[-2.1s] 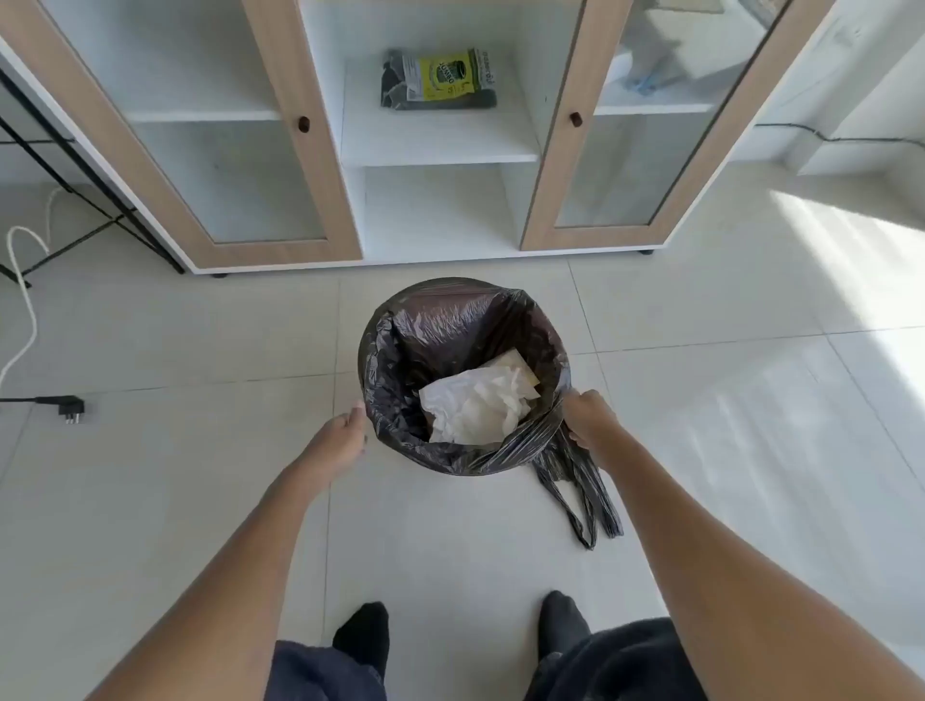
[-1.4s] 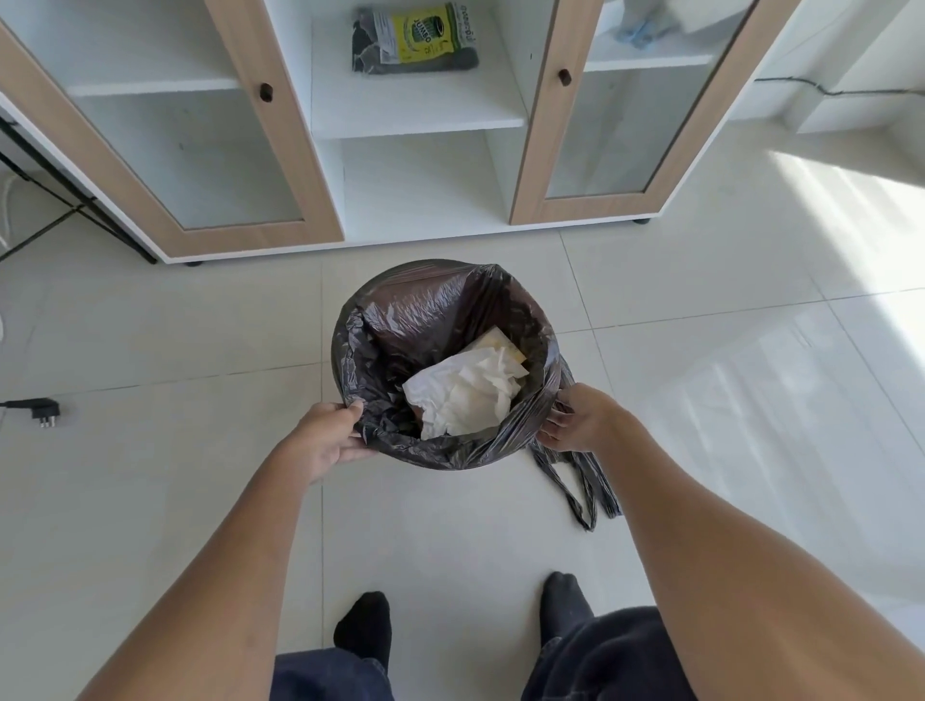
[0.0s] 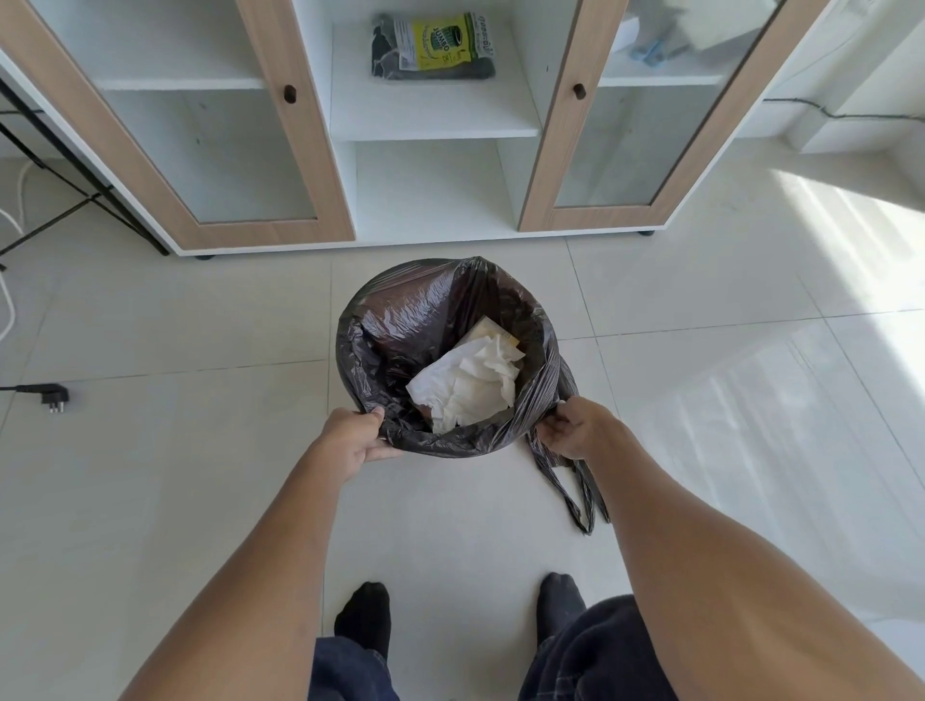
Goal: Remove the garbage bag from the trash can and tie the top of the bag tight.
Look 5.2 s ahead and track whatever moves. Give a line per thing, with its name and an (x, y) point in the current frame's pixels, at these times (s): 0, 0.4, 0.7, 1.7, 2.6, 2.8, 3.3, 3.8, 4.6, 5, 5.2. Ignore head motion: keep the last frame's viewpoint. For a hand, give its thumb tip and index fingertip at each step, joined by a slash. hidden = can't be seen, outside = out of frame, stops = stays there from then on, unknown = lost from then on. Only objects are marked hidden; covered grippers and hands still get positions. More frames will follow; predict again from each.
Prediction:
black garbage bag with paper waste: (452, 358) (454, 356) (452, 364) (444, 360) (428, 387) (426, 387) (428, 390) (427, 386) stops
pink bucket trash can: (447, 361) (449, 360) (447, 365) (440, 363) (425, 386) (423, 385) (425, 389) (424, 385) stops
left hand: (384, 414)/(385, 422) (388, 413)/(390, 422) (388, 420)/(387, 427) (377, 419)/(370, 424) (340, 422)/(341, 426) (338, 422)/(339, 427) (336, 421)/(335, 427) (337, 419)/(338, 426) (338, 421)/(347, 425) stops
right hand: (555, 418)/(545, 408) (560, 409)/(552, 403) (550, 397)/(549, 403) (555, 374)/(547, 390) (535, 427)/(529, 423) (536, 437)/(524, 423) (550, 454)/(533, 448) (532, 415)/(540, 428) (534, 395)/(528, 406) (523, 389)/(543, 398) (518, 390)/(549, 394)

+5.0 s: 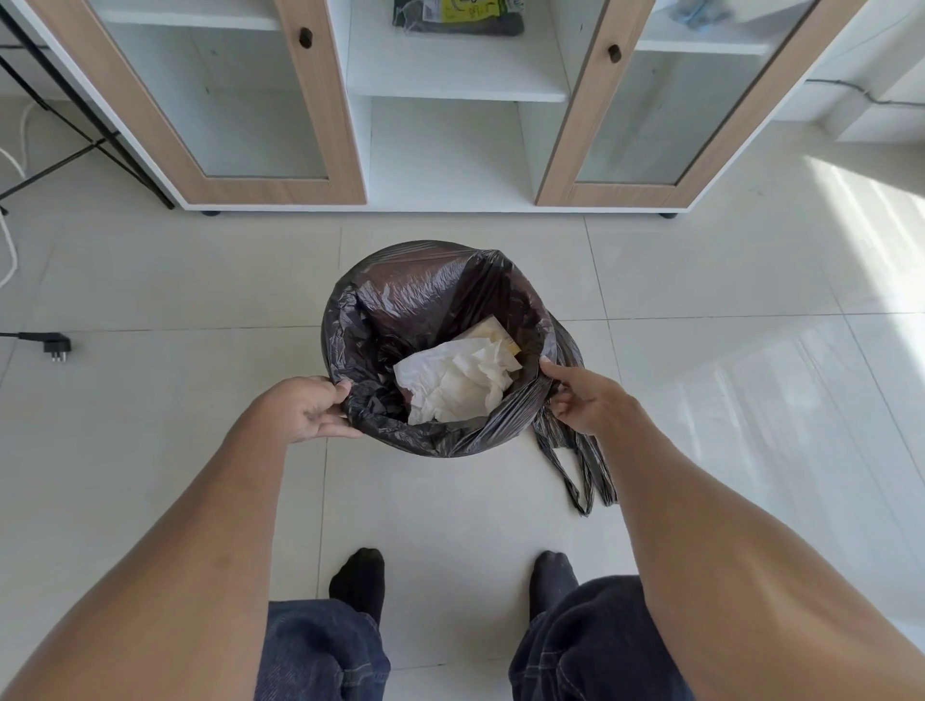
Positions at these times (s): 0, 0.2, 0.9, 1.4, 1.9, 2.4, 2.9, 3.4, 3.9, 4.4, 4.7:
black garbage bag with paper waste: (439, 351) (438, 351) (440, 360) (438, 365) (439, 361) (443, 369) (443, 377) (449, 370) (449, 377) (454, 377) (457, 374)
pink bucket trash can: (437, 350) (436, 349) (435, 359) (434, 364) (435, 360) (440, 368) (441, 376) (445, 369) (444, 376) (453, 376) (455, 372)
left hand: (349, 386)/(356, 393) (350, 387)/(353, 392) (342, 397)/(347, 397) (338, 397)/(340, 398) (339, 395)/(341, 397) (342, 395)/(346, 395) (340, 394)/(341, 396) (346, 392)/(348, 394) (344, 394)/(343, 396) (336, 351)/(347, 385) (328, 357)/(345, 377)
right hand: (533, 366)/(553, 377) (528, 367)/(559, 373) (535, 350)/(564, 359) (532, 340)/(568, 353) (536, 327)/(563, 347) (555, 342)/(563, 354) (559, 357)/(568, 373) (565, 346)/(571, 353) (552, 343)/(549, 361) (574, 346)/(573, 365) (570, 336)/(566, 363)

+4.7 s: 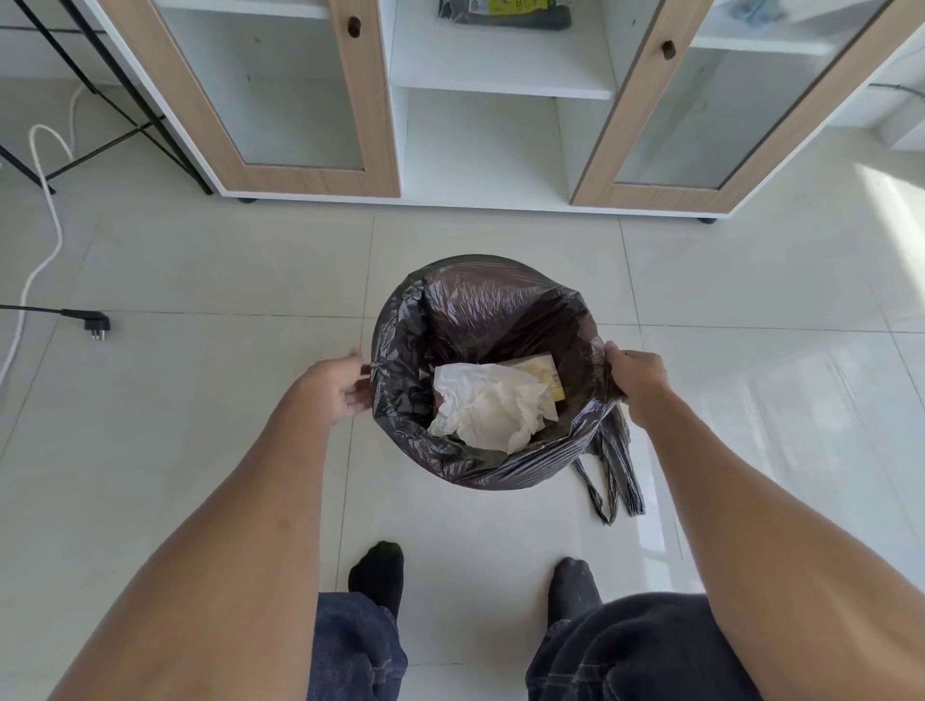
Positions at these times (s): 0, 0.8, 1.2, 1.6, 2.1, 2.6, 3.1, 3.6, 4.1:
black garbage bag with paper waste: (490, 373) (496, 384) (494, 382) (494, 386) (494, 384) (491, 392) (485, 392) (479, 395) (484, 400)
left hand: (362, 349)/(378, 371) (375, 387)/(387, 383) (373, 340)/(385, 359) (393, 353)/(381, 367) (379, 349)/(371, 354) (385, 334)/(377, 364) (384, 320)/(392, 349) (364, 305)/(380, 345) (375, 307)/(371, 336)
right hand: (607, 341)/(601, 368) (597, 339)/(591, 347) (601, 338)/(591, 352) (599, 339)/(592, 352) (601, 339)/(593, 351) (599, 340)/(585, 352) (595, 340)/(576, 350) (589, 338)/(566, 345) (586, 338)/(565, 346)

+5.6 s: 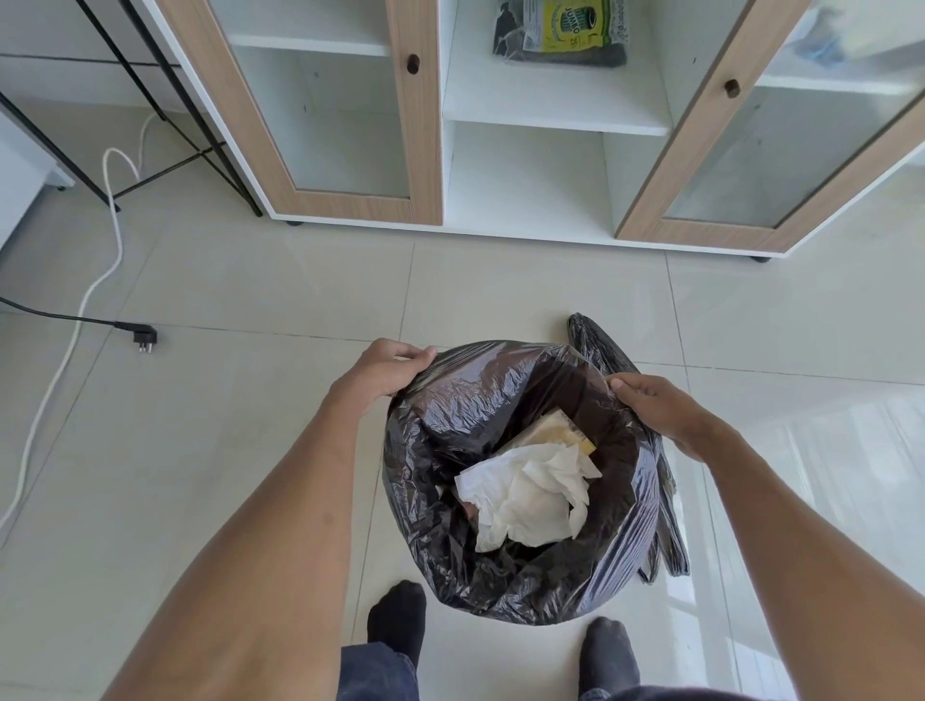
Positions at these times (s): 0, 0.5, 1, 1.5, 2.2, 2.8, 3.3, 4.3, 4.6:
pink bucket trash can: hidden hidden hidden hidden hidden (492, 477) (481, 465) (459, 465) (460, 471)
left hand: (439, 347)/(432, 360) (442, 344)/(430, 352) (447, 352)/(430, 352) (444, 334)/(437, 358) (471, 353)/(486, 352) (508, 354)/(505, 355) (512, 342)/(521, 343) (525, 331)/(488, 352) (516, 328)/(480, 346)
right hand: (611, 383)/(594, 397) (610, 380)/(607, 400) (603, 375)/(596, 389) (602, 376)/(597, 384) (585, 373)/(581, 383) (581, 367)/(575, 375) (571, 364)/(566, 365) (578, 398)/(572, 409) (578, 387)/(561, 393)

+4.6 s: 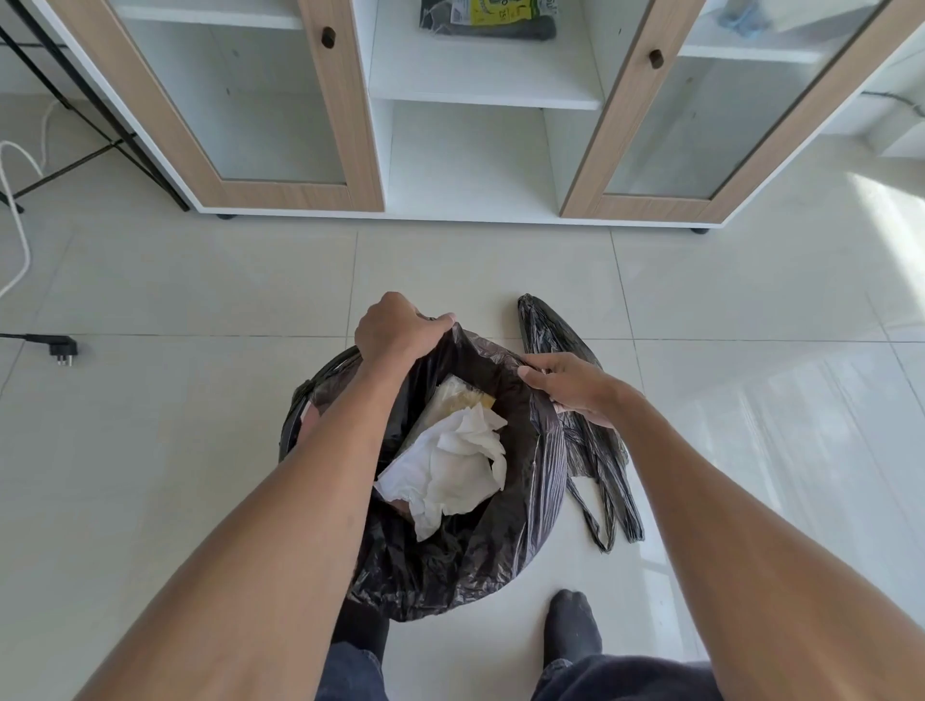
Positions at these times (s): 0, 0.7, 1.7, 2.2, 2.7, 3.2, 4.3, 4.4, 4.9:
black garbage bag with paper waste: (454, 471) (457, 488) (476, 515) (467, 490) (461, 422) (452, 411) (453, 420) (452, 425) (454, 429)
pink bucket trash can: (405, 463) hidden (449, 515) (441, 490) (458, 398) (450, 387) (444, 390) (446, 392) (452, 413)
left hand: (453, 313)/(415, 334) (430, 326)/(375, 323) (416, 372)/(413, 388) (436, 334)/(429, 340) (440, 324)/(424, 335) (416, 328)/(425, 317) (368, 343)/(350, 350) (358, 345)/(343, 355) (354, 379)/(338, 388)
right hand: (520, 368)/(503, 375) (516, 367)/(499, 371) (519, 380)/(502, 374) (525, 364)/(508, 366) (556, 330)/(550, 328) (537, 321)/(524, 294) (557, 321)/(580, 345) (556, 338)/(575, 352) (587, 384)/(600, 402)

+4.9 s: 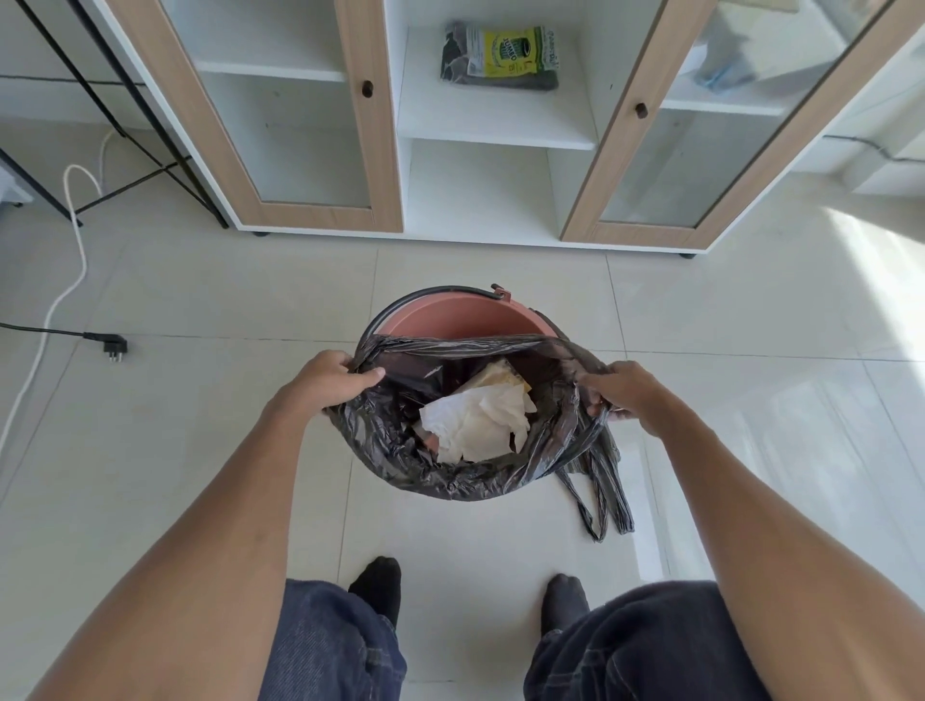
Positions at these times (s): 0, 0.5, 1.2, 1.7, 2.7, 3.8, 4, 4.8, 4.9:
black garbage bag with paper waste: (467, 413) (484, 423) (474, 405) (462, 432) (486, 405) (491, 348) (490, 365) (483, 366) (480, 369)
left hand: (385, 368)/(370, 376) (362, 356)/(360, 373) (373, 327)/(374, 358) (328, 427)/(341, 443) (395, 357)/(393, 364) (428, 194)/(391, 146) (412, 204)/(396, 154) (399, 232)/(428, 283) (388, 229)/(422, 268)
right hand: (580, 379)/(591, 394) (614, 387)/(603, 394) (617, 363)/(618, 339) (593, 420)/(579, 391) (624, 324)/(627, 358) (632, 197)/(618, 159) (610, 219)/(603, 172) (616, 218)/(586, 224) (618, 223)/(581, 218)

